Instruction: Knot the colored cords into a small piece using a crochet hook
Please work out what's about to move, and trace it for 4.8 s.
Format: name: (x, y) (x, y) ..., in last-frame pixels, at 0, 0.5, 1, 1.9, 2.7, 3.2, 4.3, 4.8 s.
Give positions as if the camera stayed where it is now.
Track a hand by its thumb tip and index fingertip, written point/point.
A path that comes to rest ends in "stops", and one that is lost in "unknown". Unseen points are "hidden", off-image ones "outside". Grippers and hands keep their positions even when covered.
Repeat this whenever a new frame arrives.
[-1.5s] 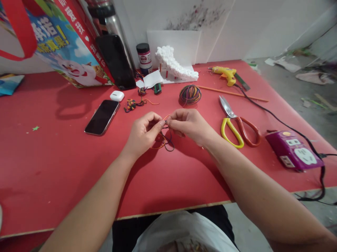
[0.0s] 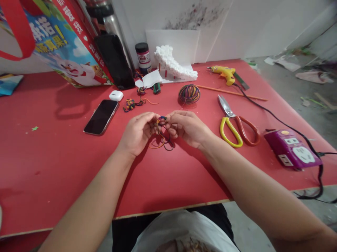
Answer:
left hand: (159, 115)/(160, 119) (165, 122)/(161, 121) (168, 126)/(163, 126) (166, 125)/(162, 127) (163, 121)/(157, 129) (162, 121)/(156, 117) (167, 124)/(163, 125) (169, 125)/(163, 127)
right hand: (166, 122)/(170, 122) (169, 118)/(172, 117) (162, 122)/(166, 118) (158, 124)/(168, 124) (160, 120)/(170, 122) (160, 123)/(170, 125) (160, 116)/(173, 122) (159, 119)/(171, 123)

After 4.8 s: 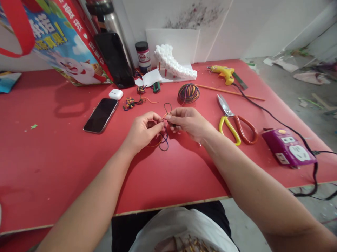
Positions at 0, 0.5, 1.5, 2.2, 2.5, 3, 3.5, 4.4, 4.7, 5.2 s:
multicolored knotted cord piece: (164, 128) (164, 127) (160, 128) (161, 130) (160, 131) (155, 134) (160, 131) (161, 129) (159, 126) (161, 126)
left hand: (168, 124)/(163, 125) (166, 131)/(166, 131) (155, 122)/(155, 124) (161, 116)/(163, 121) (161, 119)/(163, 111) (156, 113)/(156, 117) (161, 118)/(158, 118) (168, 121)/(161, 122) (163, 116)/(157, 118) (164, 116)/(157, 118)
right hand: (159, 117)/(170, 122) (159, 119)/(168, 123) (154, 118)/(167, 123) (153, 123)/(162, 125) (155, 125)/(161, 127) (157, 128)/(156, 129) (157, 124)/(164, 115) (162, 119)/(165, 115) (163, 117)/(165, 111) (164, 118)/(168, 118)

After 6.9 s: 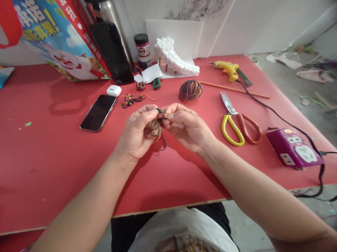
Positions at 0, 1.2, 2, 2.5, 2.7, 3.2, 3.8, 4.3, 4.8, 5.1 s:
left hand: (162, 112)/(157, 113) (168, 111)/(158, 120) (173, 115)/(163, 122) (170, 116)/(160, 120) (170, 117)/(162, 121) (168, 116)/(161, 120) (167, 113)/(158, 117) (168, 117)/(160, 120) (166, 116)/(159, 118) (170, 115)/(163, 122)
right hand: (165, 116)/(170, 116) (167, 119)/(170, 120) (165, 119)/(168, 120) (161, 124)/(167, 126) (165, 122)/(170, 123) (160, 119)/(168, 121) (163, 118)/(164, 120) (165, 122)/(168, 121) (163, 120)/(166, 120) (161, 118)/(168, 120)

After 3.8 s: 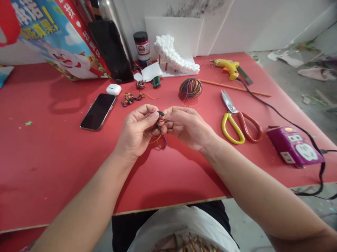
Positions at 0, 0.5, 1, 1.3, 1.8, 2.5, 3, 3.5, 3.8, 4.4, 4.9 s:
multicolored knotted cord piece: (161, 124) (161, 125) (159, 125) (162, 128) (161, 128) (160, 126) (162, 129) (160, 128) (161, 130) (158, 130) (161, 129)
left hand: (166, 111)/(157, 115) (168, 115)/(160, 118) (166, 114)/(159, 117) (170, 113)/(162, 120) (170, 114)/(162, 121) (164, 114)/(157, 119) (170, 117)/(161, 125) (168, 114)/(157, 122) (163, 104)/(155, 120) (159, 113)/(155, 112) (159, 116)/(159, 121)
right hand: (163, 116)/(164, 118) (165, 121)/(168, 120) (162, 118)/(166, 118) (160, 116)/(167, 119) (162, 119)/(167, 121) (162, 118)/(166, 121) (165, 125)/(166, 124) (163, 123)/(166, 122) (156, 120)/(165, 120) (156, 133)/(160, 129) (160, 123)/(168, 123)

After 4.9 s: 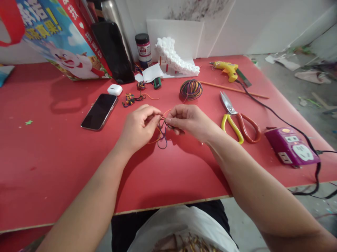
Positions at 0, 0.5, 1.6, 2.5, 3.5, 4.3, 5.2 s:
left hand: (161, 116)/(160, 121) (165, 119)/(155, 134) (163, 113)/(156, 123) (160, 114)/(149, 124) (152, 106)/(154, 114) (150, 105)/(147, 116) (156, 102)/(154, 113)
right hand: (161, 123)/(169, 123) (162, 128)/(166, 131) (157, 127)/(163, 132) (153, 122)/(164, 129) (156, 126)/(161, 129) (151, 130)/(160, 134) (162, 122)/(165, 121)

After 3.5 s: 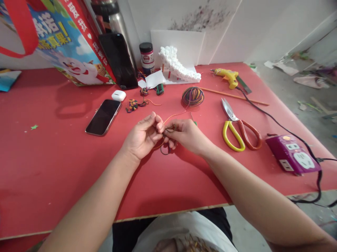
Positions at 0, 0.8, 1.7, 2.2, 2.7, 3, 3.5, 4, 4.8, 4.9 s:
left hand: (156, 112)/(159, 121) (154, 112)/(151, 123) (161, 109)/(158, 120) (176, 127)/(167, 129) (170, 124)/(165, 126) (172, 124)/(168, 125) (172, 129)/(167, 135) (173, 122)/(170, 129) (173, 123)/(164, 124) (172, 122)/(163, 124)
right hand: (159, 132)/(164, 135) (155, 136)/(164, 140) (166, 128)/(169, 128) (167, 127)/(171, 123) (171, 122)/(173, 121) (170, 127)/(173, 126) (173, 131)/(173, 129) (170, 127)/(174, 126) (165, 125)/(173, 126) (166, 124)/(172, 126)

